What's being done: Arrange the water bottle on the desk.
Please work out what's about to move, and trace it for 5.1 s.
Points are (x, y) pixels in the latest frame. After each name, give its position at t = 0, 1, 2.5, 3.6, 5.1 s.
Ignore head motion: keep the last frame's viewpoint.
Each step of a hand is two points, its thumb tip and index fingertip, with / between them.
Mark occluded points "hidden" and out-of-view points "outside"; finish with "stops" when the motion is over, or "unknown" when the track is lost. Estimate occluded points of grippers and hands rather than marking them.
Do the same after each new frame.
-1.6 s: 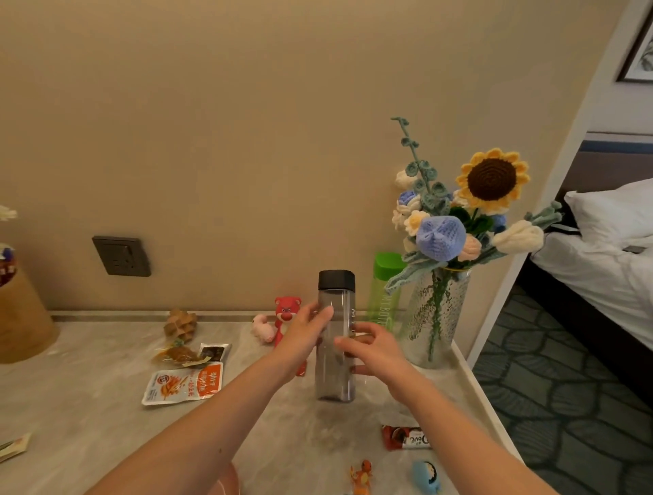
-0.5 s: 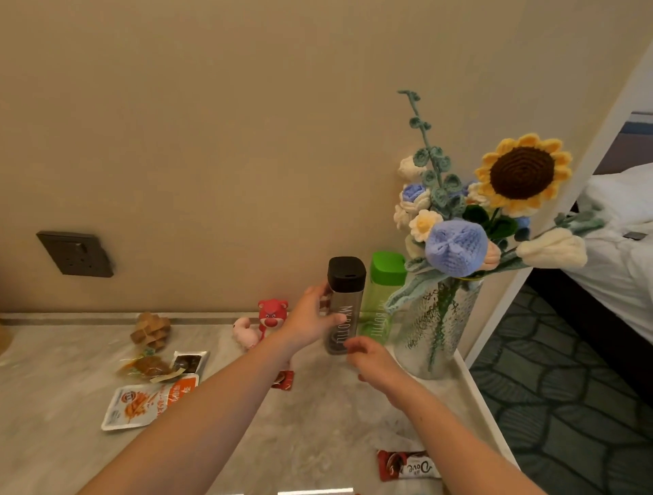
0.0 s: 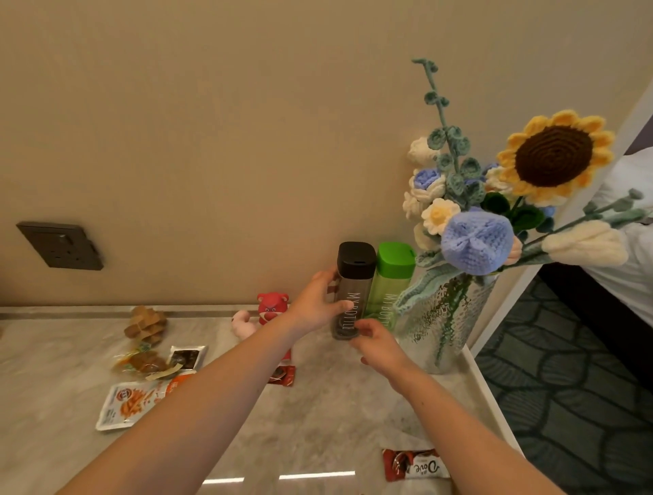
blue water bottle: hidden outside (311, 449) (313, 298) (321, 289)
left hand: (350, 303)/(345, 273) (378, 485)/(360, 415) outside/(292, 428) (319, 324)/(302, 291) (167, 398)/(170, 382)
right hand: (351, 340)/(353, 323) (382, 414)/(384, 388) (291, 457)/(331, 398) (333, 347)/(324, 341) (219, 393)/(203, 390)

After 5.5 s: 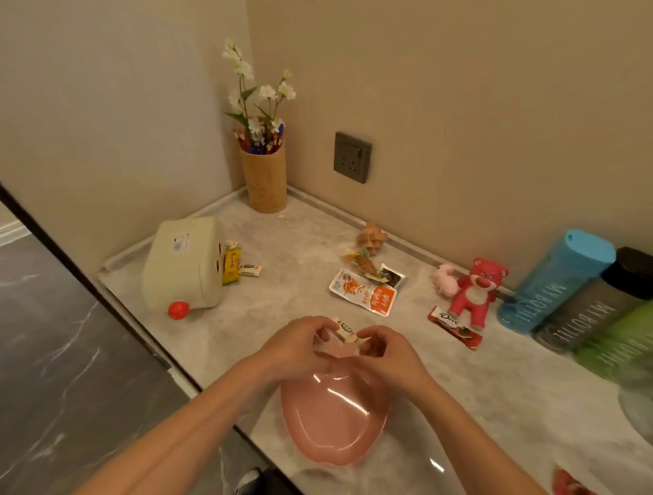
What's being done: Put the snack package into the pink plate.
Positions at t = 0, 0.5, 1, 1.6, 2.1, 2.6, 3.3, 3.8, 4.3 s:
pink apple-shaped plate: (336, 406) (335, 413) (335, 413) (335, 413) (335, 413) (337, 380) (339, 311) (330, 298) (330, 298)
white and orange snack pouch: (362, 292) (362, 292) (362, 292) (325, 293) (321, 377) (329, 367) (330, 296) stops
small cream candy packet: (344, 331) (340, 329) (353, 323) (362, 331) (367, 312) stops
brown snack in clear wrapper: (363, 264) (363, 264) (363, 264) (363, 264) (363, 264) (363, 264) (363, 264) (365, 267) (357, 244)
left hand: (338, 370)/(341, 330) (331, 314)/(334, 304) (344, 288)/(328, 280) (317, 266)/(319, 267) (325, 340)/(331, 339) (331, 341)/(330, 310) (344, 271)/(353, 254) (361, 275)/(377, 262) (349, 246)/(362, 238)
right hand: (352, 357)/(354, 338) (332, 335)/(346, 328) (346, 328)/(357, 327) (354, 335)/(363, 330) (360, 373)/(360, 360) (362, 344)/(361, 346) (376, 291)/(369, 285) (389, 285)/(387, 267) (392, 288)/(399, 277)

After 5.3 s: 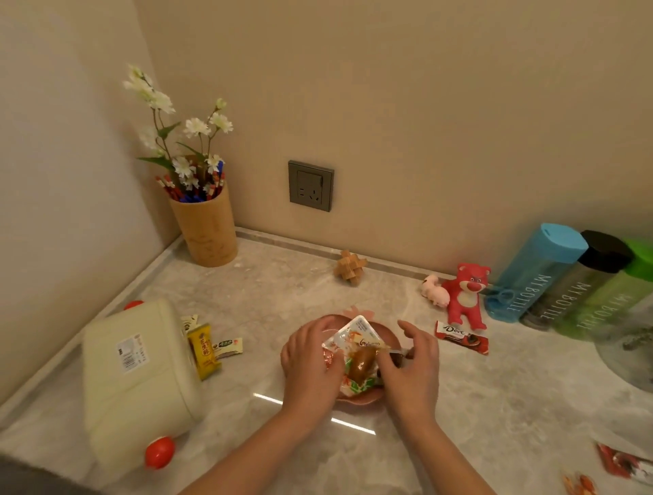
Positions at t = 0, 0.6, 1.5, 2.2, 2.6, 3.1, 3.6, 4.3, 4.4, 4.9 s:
cream tissue box with red knobs: (141, 378) (141, 378) (146, 337) (270, 275) (274, 272) (287, 289) (274, 290) (280, 260) (283, 257) (282, 249)
left hand: (336, 350)/(331, 316) (184, 318)/(164, 289) (123, 316)/(57, 299) (257, 244)/(239, 256) (248, 255)/(265, 270) (284, 265)/(270, 270) (256, 249)/(274, 273) (238, 258)/(241, 256) (239, 265)/(240, 250) (245, 267)/(232, 250)
right hand: (381, 347)/(397, 319) (221, 344)/(211, 330) (185, 316)/(153, 296) (290, 238)/(277, 206) (299, 243)/(306, 234) (303, 253)/(293, 237) (310, 294)/(295, 257) (277, 274)/(292, 245) (282, 272)/(292, 245) (284, 266)/(281, 236)

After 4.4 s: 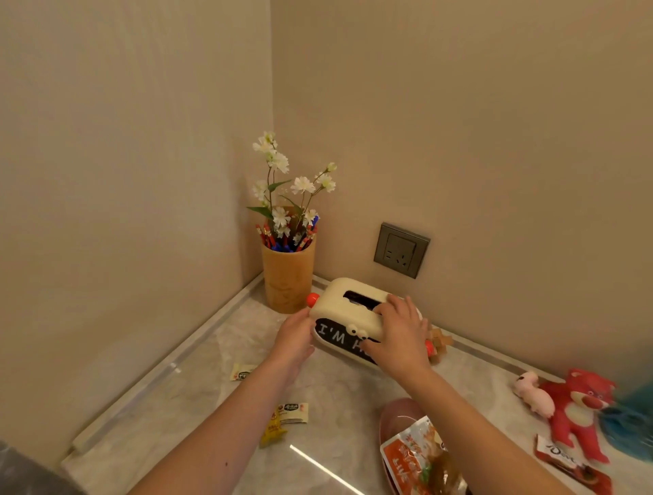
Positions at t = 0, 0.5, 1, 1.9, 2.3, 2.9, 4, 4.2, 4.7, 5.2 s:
cream tissue box with red knobs: (362, 322) (360, 313) (360, 315) (361, 313) (359, 311) stops
yellow snack bar: (272, 430) (272, 430) (272, 430) (272, 430) (272, 430) (272, 430) (281, 423) (323, 406) (405, 426) (409, 447)
small cream candy packet: (293, 412) (293, 412) (293, 412) (293, 412) (293, 412) (293, 412) (308, 449) (364, 415) (441, 399) (404, 429)
left hand: (317, 322)/(319, 307) (321, 324)/(308, 301) (371, 314)/(349, 325) (369, 304)/(318, 310) (366, 302)/(319, 309) (345, 332)/(335, 322) (278, 441)/(283, 420) (327, 413)/(324, 386) (413, 434)/(403, 409) (360, 401)/(371, 388)
right hand: (359, 339)/(373, 310) (360, 330)/(361, 297) (419, 349)/(414, 326) (421, 354)/(432, 337) (387, 339)/(404, 299) (363, 344)/(377, 303) (301, 452)/(312, 455) (363, 419)/(355, 429) (449, 404)/(443, 394) (420, 397)/(404, 380)

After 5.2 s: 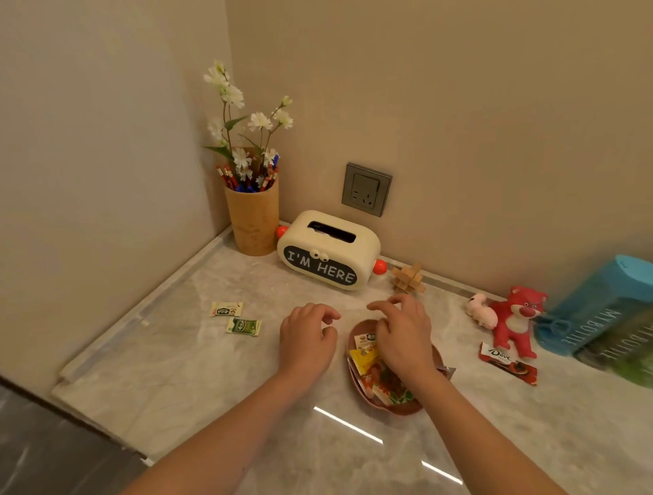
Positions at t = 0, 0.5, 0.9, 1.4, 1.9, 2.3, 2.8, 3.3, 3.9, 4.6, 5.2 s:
small cream candy packet: (227, 309) (228, 319) (230, 327) (283, 313) (400, 337) (402, 342) (405, 348) stops
small green candy packet: (244, 327) (244, 327) (247, 329) (308, 293) (426, 349) (422, 356) (418, 364) stops
Dove chocolate bar: hidden hidden hidden hidden outside outside outside outside outside (495, 374) (475, 367)
Dove chocolate bar: (508, 363) (508, 363) (508, 363) (508, 363) (508, 363) (508, 363) (508, 363) (508, 363) (508, 363) (532, 373) (510, 395)
left hand: (329, 324)/(339, 312) (227, 330)/(238, 299) (226, 328)/(225, 315) (282, 307)/(287, 311) (399, 336)/(399, 323) (444, 355)/(460, 347) outside outside outside (509, 390)/(503, 379) (487, 380)/(483, 358)
right hand: (382, 316)/(369, 304) (266, 324)/(266, 299) (242, 334)/(244, 324) (306, 293)/(301, 290) (427, 348)/(428, 347) (489, 384)/(486, 375) outside outside outside (530, 403)/(517, 358) (497, 396)/(482, 375)

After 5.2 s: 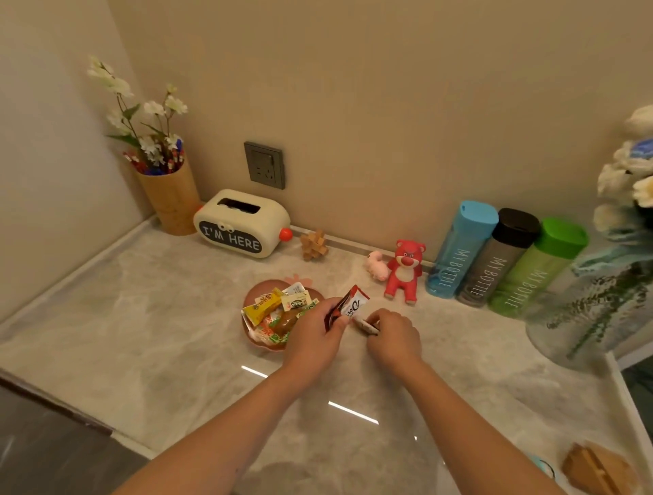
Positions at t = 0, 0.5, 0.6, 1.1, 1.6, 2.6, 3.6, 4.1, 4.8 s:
pink apple-shaped plate: (283, 314) (283, 314) (283, 314) (282, 317) (287, 317) (169, 277) (166, 263) (162, 260) (162, 260)
Dove chocolate bar: (346, 307) (281, 296) (280, 298) (92, 228) (92, 228) (92, 228) (92, 228) (92, 228) hidden
Dove chocolate bar: (366, 326) (323, 290) (315, 295) (291, 304) (108, 234) (108, 234) (108, 234) (108, 234) hidden
left hand: (348, 315)/(349, 298) (275, 298)/(271, 297) (271, 303)/(265, 297) (259, 289)/(253, 279) (256, 284)/(246, 276) (129, 254)/(115, 246) (122, 234)/(104, 219) (193, 233)/(192, 212) (388, 343)/(402, 320)
right hand: (376, 334)/(369, 319) (307, 286)/(314, 282) (308, 291)/(310, 282) (292, 306)/(303, 277) (307, 304)/(320, 301) (170, 260)/(169, 259) (167, 241)/(168, 241) (216, 250)/(222, 236) (422, 358)/(423, 338)

